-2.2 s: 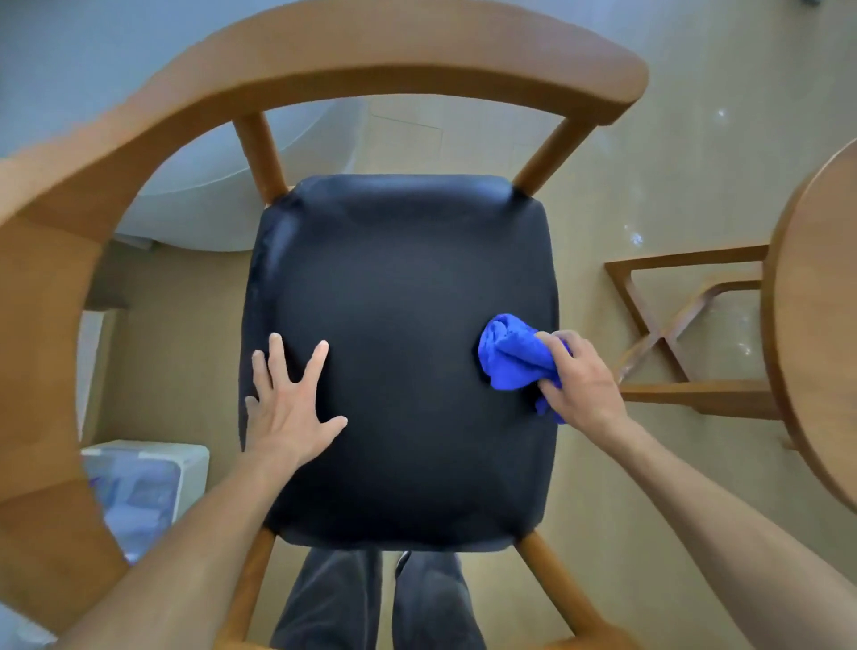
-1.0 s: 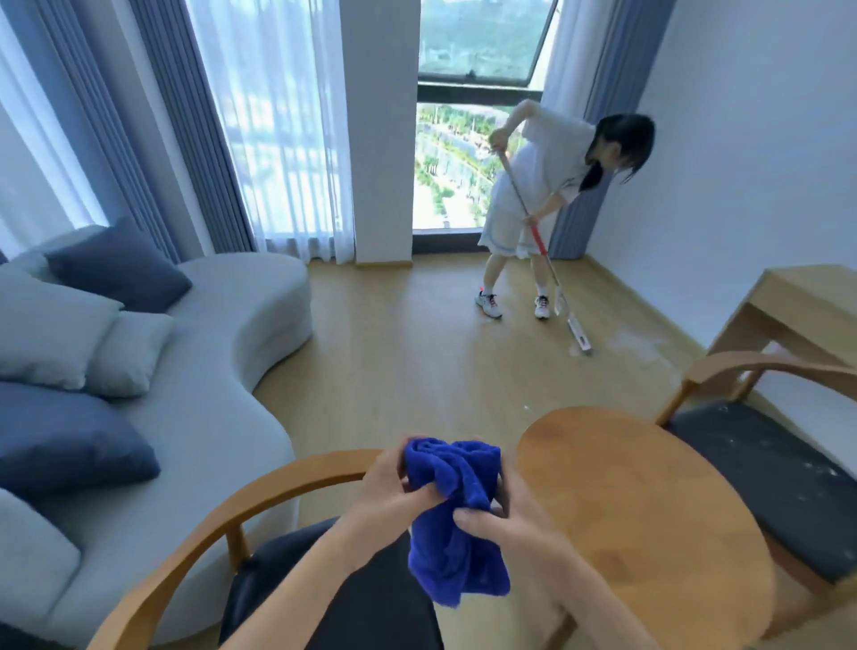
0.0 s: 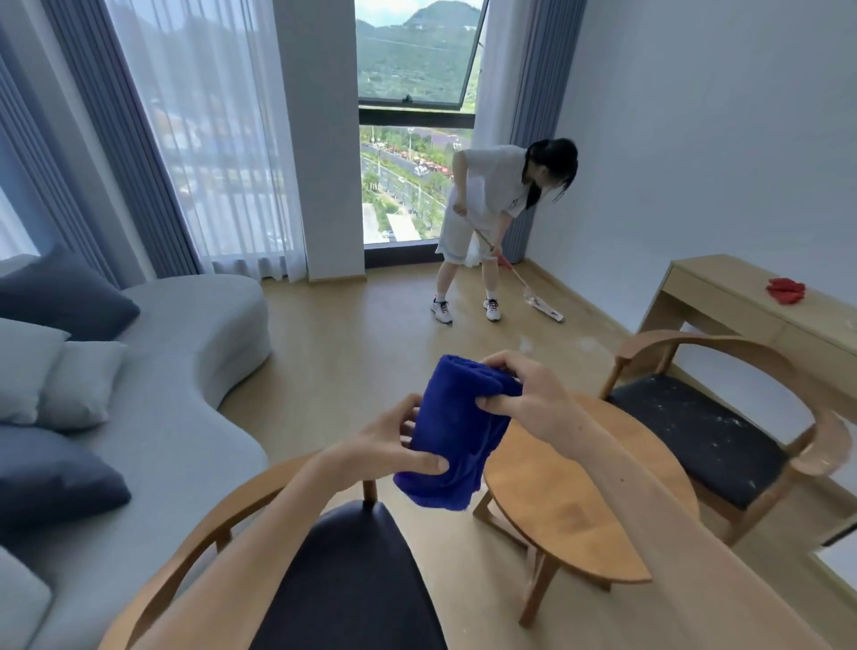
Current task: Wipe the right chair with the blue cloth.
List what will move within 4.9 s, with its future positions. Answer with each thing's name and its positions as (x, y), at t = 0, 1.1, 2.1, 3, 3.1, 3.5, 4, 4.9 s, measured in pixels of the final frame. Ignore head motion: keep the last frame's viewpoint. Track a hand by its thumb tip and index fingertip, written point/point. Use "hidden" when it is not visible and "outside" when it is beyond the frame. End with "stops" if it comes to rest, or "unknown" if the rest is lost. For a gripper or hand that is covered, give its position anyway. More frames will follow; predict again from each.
blue cloth: (455, 429) (476, 412) (493, 452) (818, 512) outside outside (852, 417) (817, 385)
left hand: (452, 462)/(448, 407) (459, 463)/(440, 413) (463, 469)/(468, 451) (850, 522)/(794, 485) outside/(835, 490) outside/(847, 445) (841, 415)/(826, 415) (818, 418)/(801, 416)
right hand: (477, 400)/(473, 374) (513, 371)/(512, 368) (548, 413)/(533, 414) (844, 470)/(816, 468) outside outside (852, 421)/(849, 405) (841, 399)/(823, 382)

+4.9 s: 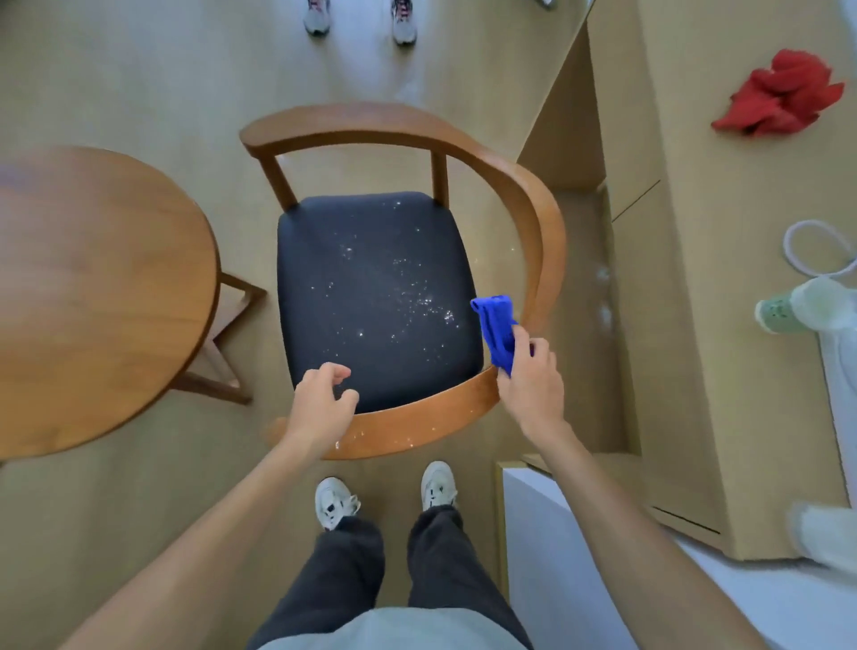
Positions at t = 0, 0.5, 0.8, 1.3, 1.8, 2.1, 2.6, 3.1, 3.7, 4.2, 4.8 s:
blue cloth: (497, 330) (498, 379) (486, 366) (299, 430) (414, 416) (278, 437) (417, 411) (313, 422) (425, 392) (371, 268) (386, 299)
left hand: (347, 390)/(348, 370) (512, 343)/(490, 332) (522, 395)/(501, 367) (308, 430)/(297, 404) (423, 426)/(417, 397) (269, 427)/(263, 405) (440, 411)/(432, 390) (321, 413)/(313, 397) (433, 384)/(433, 367) (386, 268)/(374, 256) (279, 164)/(269, 154)
right hand: (502, 371)/(518, 329) (540, 354)/(518, 355) (516, 300)/(520, 303) (514, 302)/(519, 303) (513, 302)/(521, 301) (515, 300)/(524, 301) (513, 300)/(524, 302) (513, 300)/(522, 301) (509, 306)/(521, 305) (466, 288)/(464, 291) (375, 313)/(368, 288)

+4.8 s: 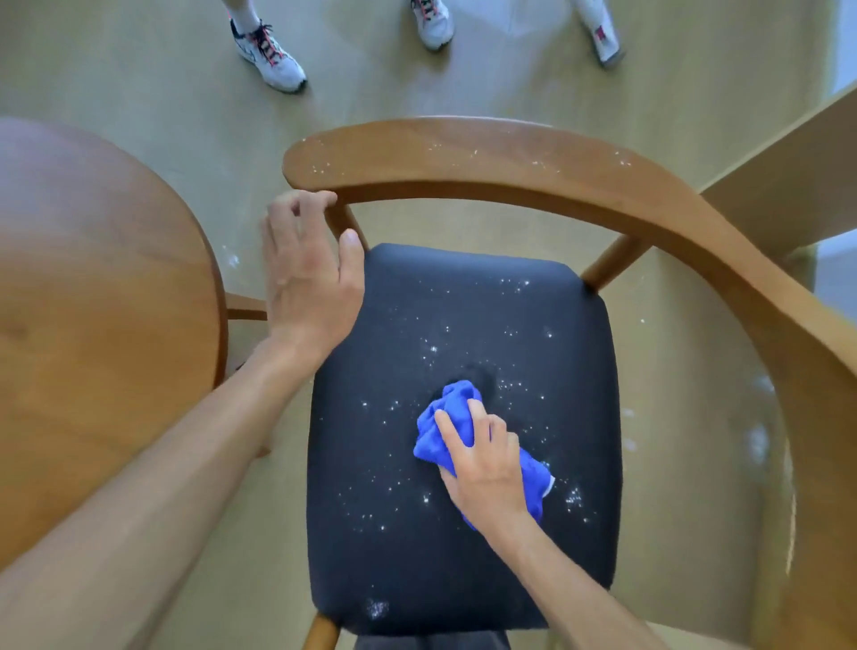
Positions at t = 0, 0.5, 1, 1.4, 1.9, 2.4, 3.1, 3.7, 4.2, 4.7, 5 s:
blue cloth: (475, 446) (536, 354) (508, 369) (505, 350) (530, 287) (417, 473) (414, 460) (372, 569) (454, 337) (547, 347) (549, 302)
left hand: (344, 234)/(330, 205) (372, 382)/(341, 325) (371, 381)/(338, 326) (370, 379)/(339, 324) (357, 421)/(340, 353) (314, 421)/(342, 353) (311, 417)/(339, 352) (291, 408)/(315, 347) (321, 411)/(332, 351) (424, 452)/(413, 358) (426, 454)/(416, 360)
right hand: (453, 465)/(450, 419) (526, 335)/(559, 298) (506, 366)/(490, 345) (501, 370)/(509, 326) (528, 282)/(531, 240) (444, 473)/(398, 478) (429, 449)/(396, 452) (350, 605)/(348, 598) (466, 357)/(447, 319) (565, 360)/(546, 317) (548, 305)/(568, 266)

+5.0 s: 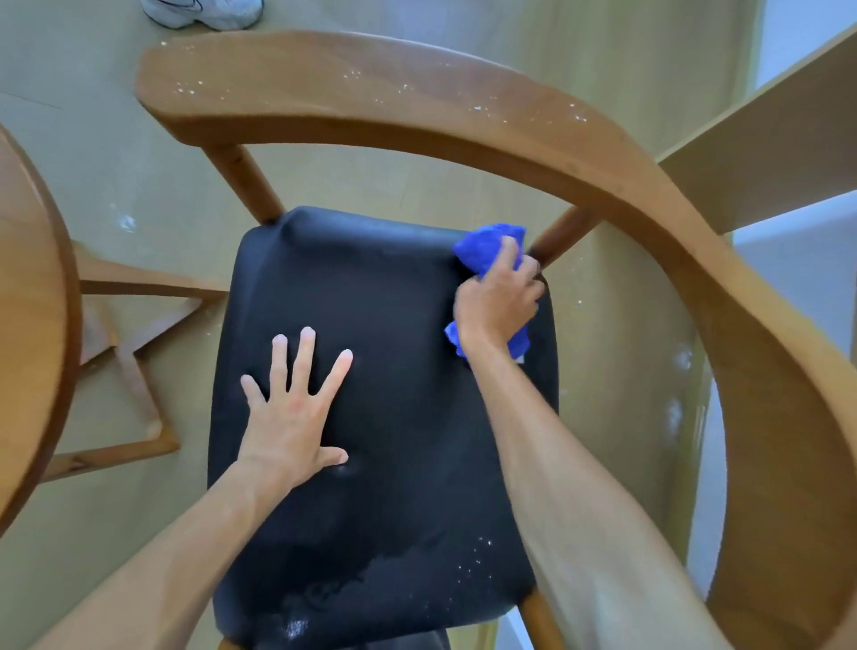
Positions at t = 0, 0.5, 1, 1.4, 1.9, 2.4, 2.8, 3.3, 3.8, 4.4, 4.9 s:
blue cloth: (490, 281) (500, 334) (498, 493) (540, 470) (372, 610) (463, 553) (284, 639) (363, 570) (362, 584) (291, 335) (364, 410)
left hand: (352, 452)/(339, 347) (345, 458)/(337, 350) (318, 486)/(320, 386) (305, 530)/(313, 424) (304, 528)/(313, 421) (303, 525)/(313, 420) (304, 522)/(313, 420) (306, 524)/(315, 420) outside/(400, 585) (306, 357)/(280, 299) (331, 426)/(353, 390)
right hand: (488, 285)/(511, 242) (520, 361)/(509, 312) (524, 516)/(479, 481) (561, 481)/(552, 445) outside/(349, 600) (477, 584)/(467, 536) outside/(281, 639) (381, 631)/(346, 573) (465, 467)/(470, 431) (448, 459)/(452, 418) (450, 459)/(455, 417)

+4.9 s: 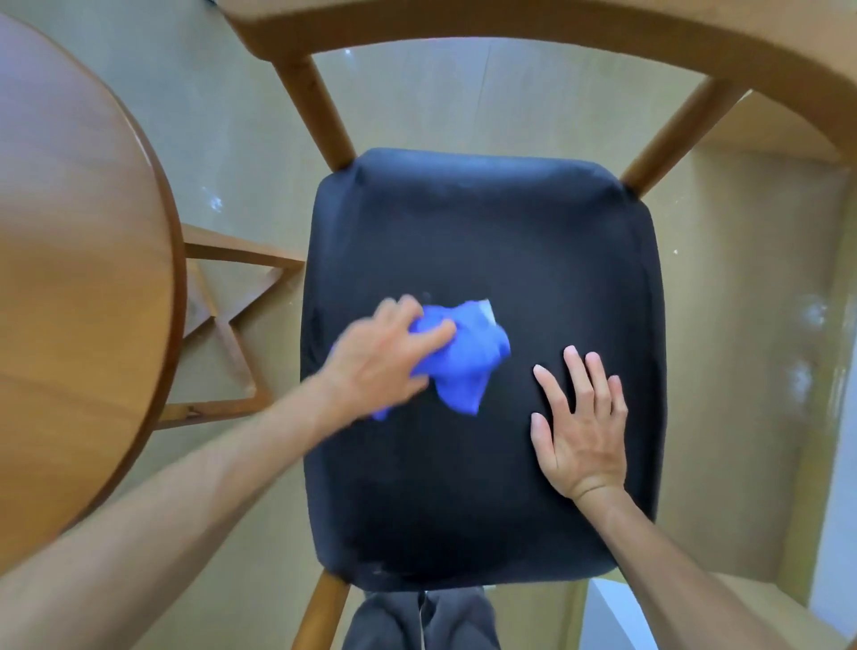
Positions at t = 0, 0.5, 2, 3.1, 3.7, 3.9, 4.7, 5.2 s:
blue cloth: (449, 352) (442, 362) (420, 586) (619, 456) (650, 501) (636, 356) (587, 327) (586, 324)
left hand: (415, 369)/(437, 331) (416, 406)/(436, 354) (375, 478)/(378, 386) (373, 485)/(373, 385) (371, 481)/(370, 380) (374, 482)/(373, 381) stops
right hand: (541, 408)/(546, 363) (539, 410)/(545, 364) (455, 591)/(406, 609) (671, 468)/(620, 444) (677, 497)/(626, 505) (665, 373)/(641, 330) (568, 319)/(642, 255) (572, 334)/(613, 303)

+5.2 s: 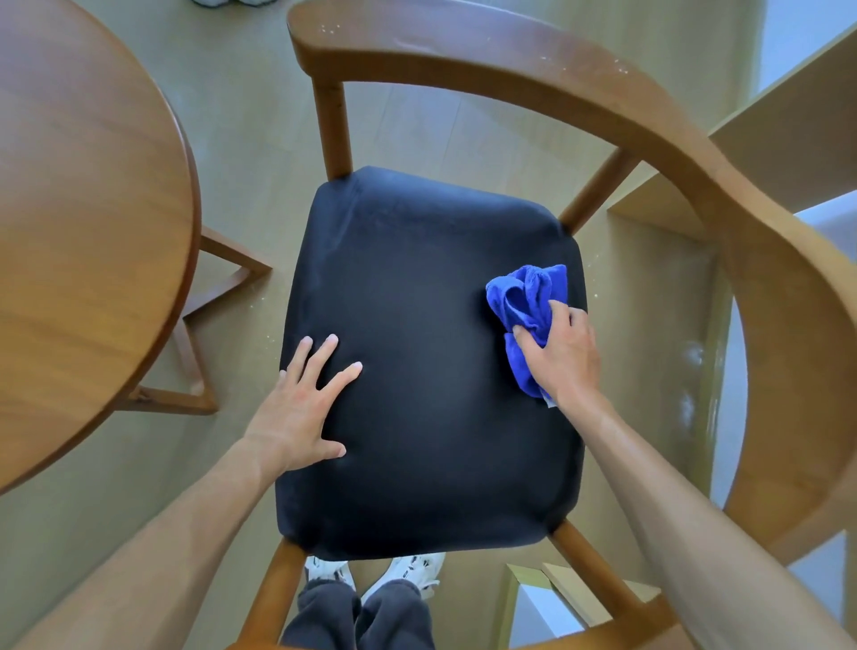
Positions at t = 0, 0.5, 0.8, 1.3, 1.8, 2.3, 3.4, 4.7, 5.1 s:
blue cloth: (530, 322) (527, 336) (514, 272) (474, 360) (472, 398) (455, 306) (428, 362) (337, 256) (524, 258)
left hand: (349, 445)/(357, 356) (348, 445)/(358, 357) (349, 426)/(357, 349) (429, 477)/(434, 398) (404, 362)/(427, 344) (353, 359)/(378, 339) (327, 370)/(321, 322) (359, 399)/(331, 311) (359, 400)/(338, 312)
right hand: (520, 327)/(551, 307) (549, 330)/(556, 326) (570, 279)/(556, 259) (478, 427)/(460, 406) (528, 388)/(524, 370) (524, 373)/(515, 347) (430, 417)/(423, 371) (361, 272)/(334, 244) (514, 272)/(535, 244)

